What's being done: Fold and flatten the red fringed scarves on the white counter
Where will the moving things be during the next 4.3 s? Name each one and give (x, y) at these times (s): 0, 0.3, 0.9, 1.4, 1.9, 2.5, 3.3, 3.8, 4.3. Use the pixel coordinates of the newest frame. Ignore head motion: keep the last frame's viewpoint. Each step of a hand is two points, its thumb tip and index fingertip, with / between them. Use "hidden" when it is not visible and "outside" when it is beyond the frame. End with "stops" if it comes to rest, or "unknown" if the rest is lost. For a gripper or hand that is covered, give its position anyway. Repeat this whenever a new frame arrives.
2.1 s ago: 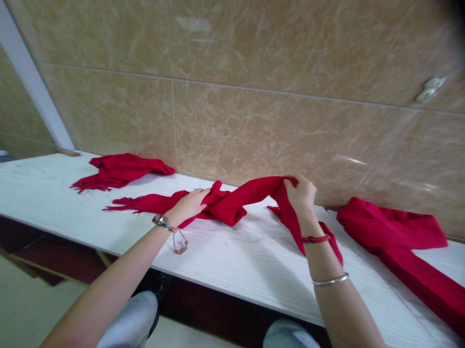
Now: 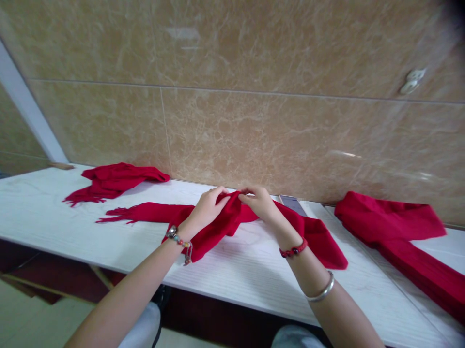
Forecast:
red fringed scarf: (230, 217) (224, 216) (227, 222) (224, 221) (216, 215) (223, 223) (229, 224) (244, 242) (254, 235)
left hand: (228, 197)/(231, 197) (225, 179)/(227, 183) (237, 176)/(240, 180) (233, 174)/(235, 178) (201, 167)/(200, 170) (238, 190)/(239, 194) (237, 201)/(231, 205) (246, 201)/(243, 208) (234, 202)/(231, 208)
right hand: (239, 196)/(234, 196) (235, 203)/(228, 199) (238, 187)/(236, 186) (244, 200)/(241, 198) (285, 182)/(281, 181) (241, 197)/(239, 198) (254, 193)/(263, 196) (252, 209)/(249, 198) (272, 188)/(274, 194)

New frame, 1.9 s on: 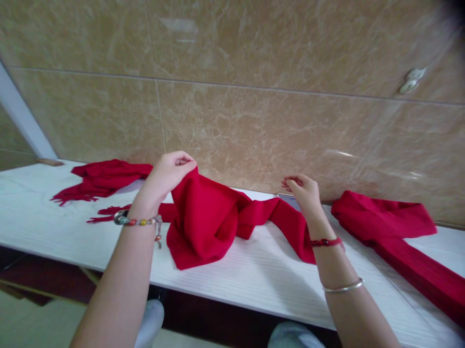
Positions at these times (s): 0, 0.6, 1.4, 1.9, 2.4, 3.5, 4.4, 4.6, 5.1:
red fringed scarf: (214, 215) (222, 223) (228, 224) (244, 242) (254, 235) (253, 248) (258, 231) (261, 236) (257, 240)
left hand: (199, 164)/(198, 168) (238, 189)/(238, 193) (236, 201)/(230, 204) (246, 200)/(242, 207) (233, 202)/(229, 208) (233, 205)/(229, 212) (218, 205)/(217, 210) (215, 197)/(216, 203) (227, 202)/(224, 208)
right hand: (284, 181)/(280, 180) (241, 196)/(238, 197) (254, 192)/(263, 195) (252, 208)/(248, 197) (272, 187)/(274, 193) (241, 209)/(238, 208) (290, 176)/(285, 180) (279, 194)/(277, 190) (254, 193)/(247, 195)

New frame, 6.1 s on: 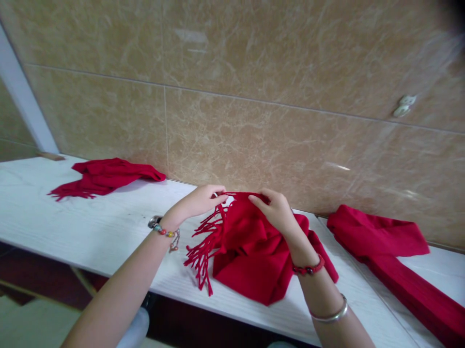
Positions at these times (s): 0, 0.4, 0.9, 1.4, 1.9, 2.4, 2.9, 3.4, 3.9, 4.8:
red fringed scarf: (254, 246) (253, 251) (255, 251) (249, 252) (247, 247) (248, 254) (248, 250) (248, 256) (247, 247) (235, 239)
left hand: (229, 198)/(228, 202) (235, 198)/(234, 205) (230, 194)/(228, 203) (207, 193)/(207, 191) (218, 196)/(220, 201) (224, 208)/(228, 206) (214, 199)/(219, 202) (213, 224)/(218, 208) (217, 192)/(219, 200) (220, 187)/(219, 195)
right hand: (248, 197)/(247, 200) (243, 202)/(241, 203) (242, 206)/(238, 205) (241, 207)/(235, 208) (243, 205)/(238, 205) (238, 208)/(233, 209) (245, 208)/(241, 209) (246, 217)/(243, 218) (264, 214)/(260, 216) (243, 207)/(237, 209)

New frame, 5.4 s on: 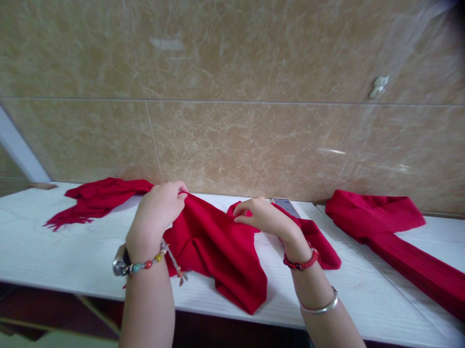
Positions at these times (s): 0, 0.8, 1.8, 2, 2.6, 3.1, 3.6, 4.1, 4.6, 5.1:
red fringed scarf: (222, 246) (224, 251) (217, 251) (214, 249) (211, 250) (212, 258) (212, 241) (218, 249) (219, 251) (220, 267)
left hand: (183, 195)/(188, 198) (214, 216)/(215, 217) (200, 208)/(198, 216) (182, 207)/(183, 210) (187, 191)/(191, 198) (202, 202)/(202, 212) (178, 181)/(182, 186) (163, 188)/(168, 194) (171, 189)/(175, 194) (208, 200)/(209, 210)
right hand: (235, 221)/(231, 220) (228, 210)/(228, 211) (228, 214)/(226, 216) (229, 211)/(224, 214) (231, 211)/(226, 214) (207, 218)/(203, 214) (252, 191)/(245, 188) (278, 206)/(269, 205) (283, 205)/(280, 202) (213, 211)/(208, 205)

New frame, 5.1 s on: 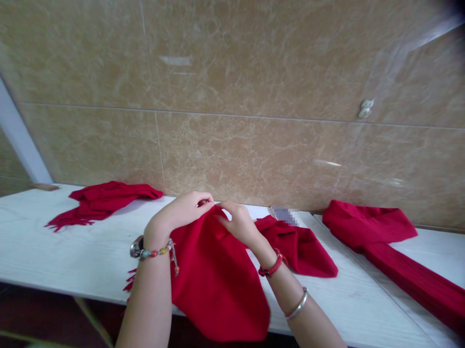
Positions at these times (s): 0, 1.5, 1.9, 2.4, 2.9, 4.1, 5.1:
red fringed scarf: (222, 269) (223, 270) (219, 265) (222, 270) (217, 266) (215, 266) (216, 256)
left hand: (212, 204)/(212, 213) (215, 208)/(217, 212) (199, 202)/(200, 208) (213, 214)/(215, 209) (174, 199)/(180, 201) unknown
right hand: (216, 215)/(211, 209) (226, 207)/(223, 202) (229, 208)/(223, 208) (228, 208)/(222, 208) (234, 205)/(229, 206) (230, 206)/(225, 208) (271, 202)/(260, 192)

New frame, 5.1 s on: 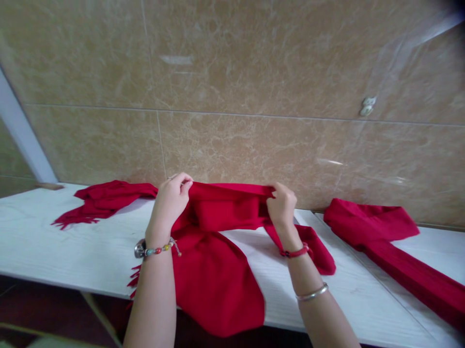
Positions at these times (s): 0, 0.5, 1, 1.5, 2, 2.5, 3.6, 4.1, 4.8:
red fringed scarf: (218, 253) (218, 252) (219, 260) (221, 262) (220, 262) (221, 258) (224, 260) stops
left hand: (190, 182)/(195, 185) (179, 186)/(184, 189) (192, 190)/(195, 192) (226, 199)/(228, 205) (216, 190)/(218, 197) (217, 201)/(216, 201) (232, 208)/(228, 202) (221, 194)/(223, 200) (229, 208)/(229, 203)
right hand: (272, 200)/(261, 191) (284, 201)/(280, 202) unknown

